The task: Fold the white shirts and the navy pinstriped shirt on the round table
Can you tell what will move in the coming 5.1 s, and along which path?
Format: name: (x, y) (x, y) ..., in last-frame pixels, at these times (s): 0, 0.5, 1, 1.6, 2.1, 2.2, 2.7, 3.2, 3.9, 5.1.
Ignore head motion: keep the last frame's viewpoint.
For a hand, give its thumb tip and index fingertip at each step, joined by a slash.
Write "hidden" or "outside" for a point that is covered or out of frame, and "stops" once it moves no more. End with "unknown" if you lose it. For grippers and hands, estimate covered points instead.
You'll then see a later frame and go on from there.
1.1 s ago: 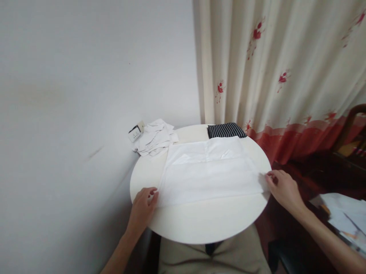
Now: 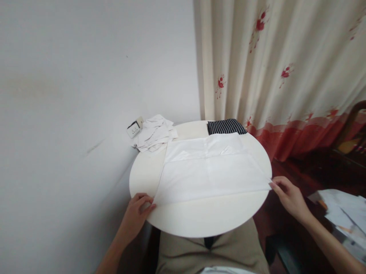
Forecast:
left hand: (155, 202)/(152, 204) (190, 163)/(191, 158) (210, 160)/(205, 165) (188, 161)/(188, 163) (177, 161)/(176, 161) (182, 161)/(181, 157) (206, 171)/(204, 158) (167, 165)/(167, 165) (200, 167)/(202, 158) (202, 185)/(199, 170)
right hand: (272, 183)/(273, 186) (230, 156)/(227, 154) (213, 160)/(213, 162) (233, 155)/(235, 157) (241, 155)/(246, 153) (236, 153)/(238, 149) (221, 165)/(221, 156) (244, 157)/(243, 156) (216, 164)/(212, 156) (210, 182)/(208, 167)

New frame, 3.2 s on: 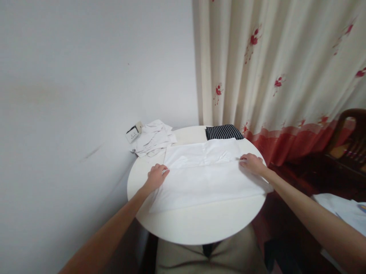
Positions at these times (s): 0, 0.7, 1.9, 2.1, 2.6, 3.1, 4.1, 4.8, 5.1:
white shirt: (207, 172) (207, 172) (207, 172) (207, 173) (207, 174) (207, 174) (207, 181) (207, 181) (207, 184)
left hand: (167, 171)/(166, 171) (200, 173)/(201, 163) (202, 190)/(199, 176) (192, 195)/(192, 180) (161, 212)/(167, 194) (151, 209)/(162, 200) (158, 166)/(158, 168) (192, 170)/(192, 161) (208, 179)/(209, 169)
right hand: (242, 163)/(241, 161) (215, 169)/(211, 161) (210, 188)/(207, 173) (218, 190)/(214, 176) (259, 194)/(251, 179) (271, 194)/(258, 185) (253, 155)/(252, 159) (223, 160)/(222, 154) (209, 179)/(208, 169)

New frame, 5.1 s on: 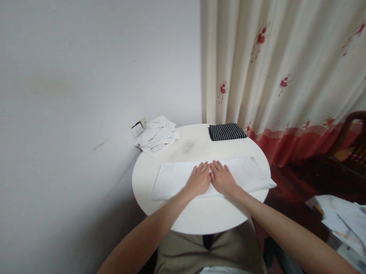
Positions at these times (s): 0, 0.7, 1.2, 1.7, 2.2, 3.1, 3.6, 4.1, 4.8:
left hand: (210, 175)/(211, 165) (166, 181)/(167, 171) (181, 162)/(181, 164) (179, 162)/(178, 165) (176, 164)/(179, 160) (189, 178)/(188, 168) (177, 174)/(175, 165) (204, 173)/(206, 164) (176, 175)/(174, 165)
right hand: (211, 174)/(210, 165) (248, 171)/(248, 162) (244, 158)/(242, 159) (241, 158)/(241, 159) (237, 157)/(236, 155) (233, 168)/(235, 160) (232, 167)/(231, 157) (207, 173)/(206, 163) (209, 171)/(213, 162)

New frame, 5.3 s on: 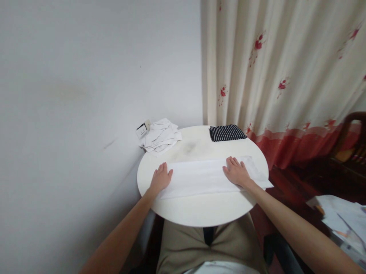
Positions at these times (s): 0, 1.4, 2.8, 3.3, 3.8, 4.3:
white shirt: (208, 177) (209, 177) (204, 143) (207, 166) stops
left hand: (170, 171)/(166, 164) (174, 167)/(174, 166) (158, 151)/(166, 147) (176, 161)/(181, 160) (208, 162)/(207, 154) (192, 166)/(189, 158)
right hand: (226, 168)/(228, 160) (231, 164)/(230, 159) (252, 144)/(249, 144) (245, 155)/(236, 153) (210, 162)/(209, 154) (234, 158)/(235, 152)

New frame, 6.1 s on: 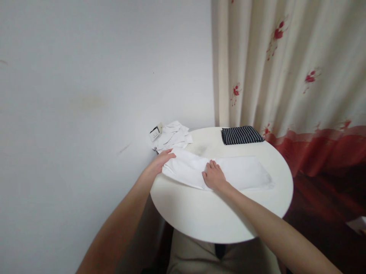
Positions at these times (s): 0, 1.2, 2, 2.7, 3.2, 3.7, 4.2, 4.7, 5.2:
white shirt: (218, 172) (232, 167) (238, 165) (238, 167) (229, 166) (227, 164) (228, 167) (233, 169) (232, 168)
left hand: (178, 157)/(181, 152) (215, 156)/(221, 156) (248, 188)/(249, 172) (237, 176)/(249, 164) (224, 166)/(231, 149) (236, 174)/(247, 163) (246, 185)/(252, 173) (231, 186)/(234, 170) (233, 183)/(233, 174)
right hand: (204, 172)/(208, 164) (241, 152)/(240, 154) (248, 159)/(251, 160) (261, 154)/(256, 154) (252, 177)/(248, 166) (245, 172)/(242, 164) (250, 166)/(250, 158) (252, 169)/(250, 163) (241, 157)/(242, 149)

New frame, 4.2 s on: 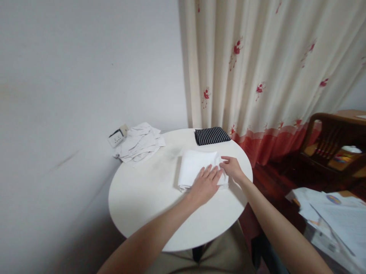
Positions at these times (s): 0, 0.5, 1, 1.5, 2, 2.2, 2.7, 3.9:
left hand: (218, 184)/(223, 171) (204, 187)/(207, 170) (206, 183)/(206, 175) (188, 145)/(191, 147) (190, 151)/(189, 156) (197, 166)/(199, 161) (192, 169)/(194, 161) (183, 190)/(189, 178)
right hand: (220, 165)/(220, 158) (222, 168)/(220, 162) (213, 158)/(214, 150) unknown

